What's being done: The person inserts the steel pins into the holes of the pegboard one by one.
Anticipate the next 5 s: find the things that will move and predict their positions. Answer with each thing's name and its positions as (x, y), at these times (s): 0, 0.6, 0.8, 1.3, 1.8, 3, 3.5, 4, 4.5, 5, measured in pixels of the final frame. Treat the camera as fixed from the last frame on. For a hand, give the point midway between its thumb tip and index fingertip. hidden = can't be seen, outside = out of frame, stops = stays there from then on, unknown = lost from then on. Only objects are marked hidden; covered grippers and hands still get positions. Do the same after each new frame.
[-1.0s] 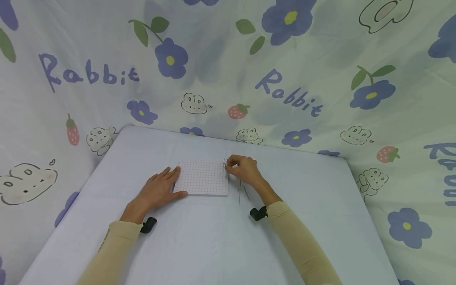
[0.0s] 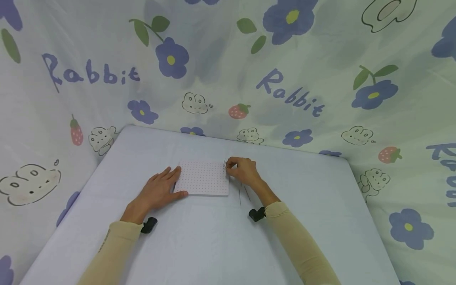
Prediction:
right hand: (219, 170) (220, 170) (223, 168) (231, 174) (237, 187) (241, 192) (241, 191) (242, 191) (243, 194) (243, 196)

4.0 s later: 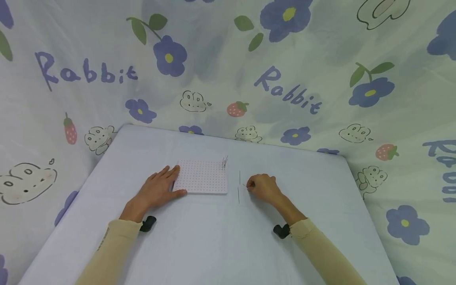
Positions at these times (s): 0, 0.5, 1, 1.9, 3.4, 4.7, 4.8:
thin steel pin: (246, 186) (245, 187) (245, 188) (239, 173) (224, 167) stops
right hand: (241, 190) (242, 192) (242, 194) (233, 172) (217, 169) stops

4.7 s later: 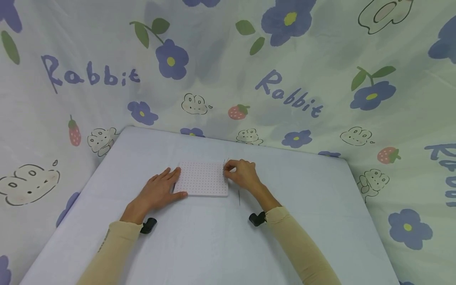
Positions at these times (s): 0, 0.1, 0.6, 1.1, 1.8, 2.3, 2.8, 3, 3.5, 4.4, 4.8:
thin steel pin: (240, 181) (240, 181) (240, 181) (240, 181) (240, 181) (240, 179) (241, 178) (240, 177) (241, 177) (236, 168) (236, 167)
right hand: (217, 172) (217, 170) (226, 162) (234, 172) (234, 183) (235, 181) (236, 182) (236, 182) (236, 182) (230, 172) (228, 171)

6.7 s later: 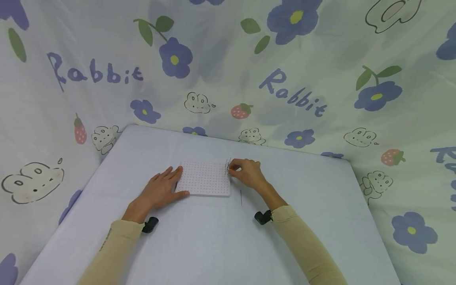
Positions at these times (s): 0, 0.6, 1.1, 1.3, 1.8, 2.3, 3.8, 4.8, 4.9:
thin steel pin: (241, 197) (241, 197) (241, 197) (241, 197) (241, 197) (242, 197) (245, 183) (238, 154) (236, 155)
right hand: (221, 171) (220, 172) (222, 172) (227, 174) (233, 197) (236, 198) (238, 185) (231, 151) (230, 150)

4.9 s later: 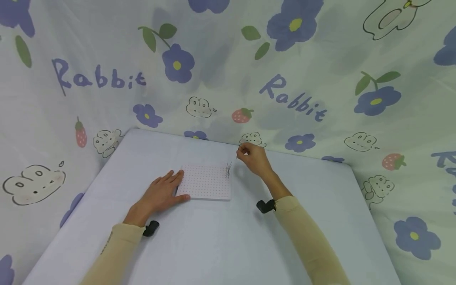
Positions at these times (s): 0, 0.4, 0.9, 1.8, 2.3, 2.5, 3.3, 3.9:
thin steel pin: (237, 158) (229, 160) (228, 165) stops
right hand: (231, 153) (223, 154) (220, 159) (220, 162) (219, 162) (218, 163) (219, 164) (221, 160)

